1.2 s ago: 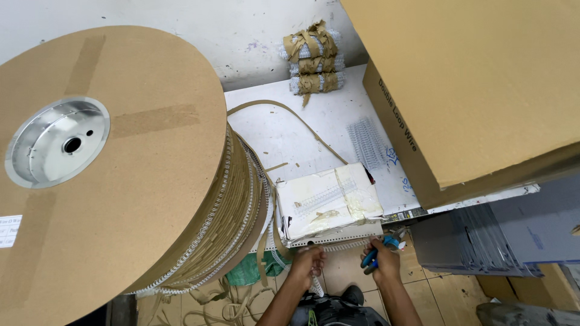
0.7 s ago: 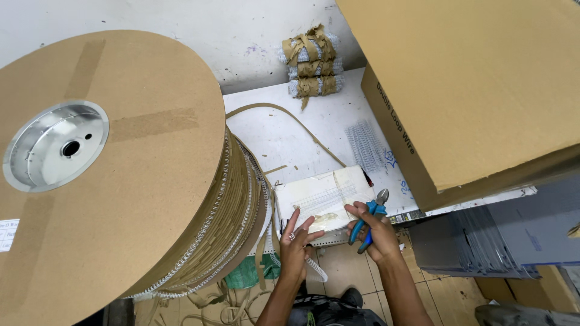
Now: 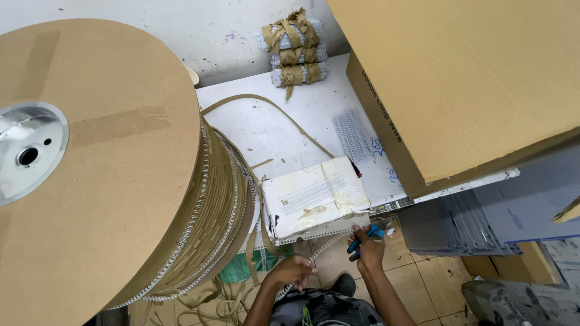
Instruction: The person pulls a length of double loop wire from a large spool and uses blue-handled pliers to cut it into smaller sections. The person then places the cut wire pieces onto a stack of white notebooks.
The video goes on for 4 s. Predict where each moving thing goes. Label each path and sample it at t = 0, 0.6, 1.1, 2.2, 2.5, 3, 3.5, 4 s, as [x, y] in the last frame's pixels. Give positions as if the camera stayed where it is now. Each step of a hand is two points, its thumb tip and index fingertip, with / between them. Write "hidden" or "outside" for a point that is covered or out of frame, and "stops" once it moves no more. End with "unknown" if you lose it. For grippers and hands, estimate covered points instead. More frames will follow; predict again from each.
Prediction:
blue-handled pliers: [366, 238] [366, 243] [311, 250] [371, 243] [368, 214] [334, 248] [369, 239] [367, 239]
long strand of double loop wire: [310, 261] [301, 241] [297, 280] [299, 286] [295, 276] [300, 289] [306, 250] [301, 240]
short white double loop wire piece: hidden hidden [335, 235] [335, 241] [316, 197] hidden hidden hidden
left hand: [320, 275]/[317, 280] [303, 244]/[300, 259] [300, 249]/[305, 250] [312, 256]/[316, 250] [295, 224]/[288, 212] [321, 235]/[333, 266] [310, 261]/[305, 268] [305, 248]/[301, 260]
right hand: [356, 229]/[365, 236] [358, 233]/[363, 242] [308, 264]/[311, 258] [363, 239]/[361, 239] [356, 208]/[354, 208] [320, 264]/[323, 270] [360, 231]/[367, 236] [358, 230]/[366, 237]

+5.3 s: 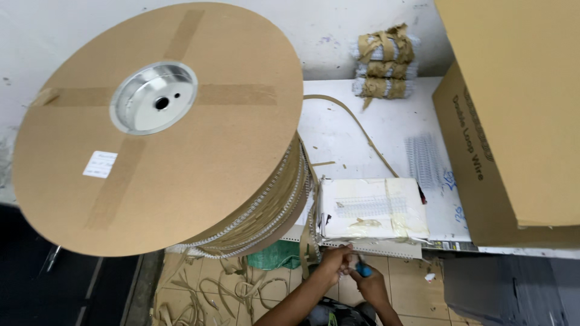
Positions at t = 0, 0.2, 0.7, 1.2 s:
blue-handled pliers: [361, 267] [404, 274] [425, 271] [423, 240]
short white double loop wire piece: [382, 254] [375, 253] [382, 255] [376, 214]
left hand: [352, 253]/[356, 248] [353, 252]/[355, 252] [355, 257]/[357, 256] [353, 237]/[354, 226]
right hand: [348, 273]/[358, 283] [403, 259]/[396, 264] [415, 261]/[415, 263] [411, 235]/[410, 226]

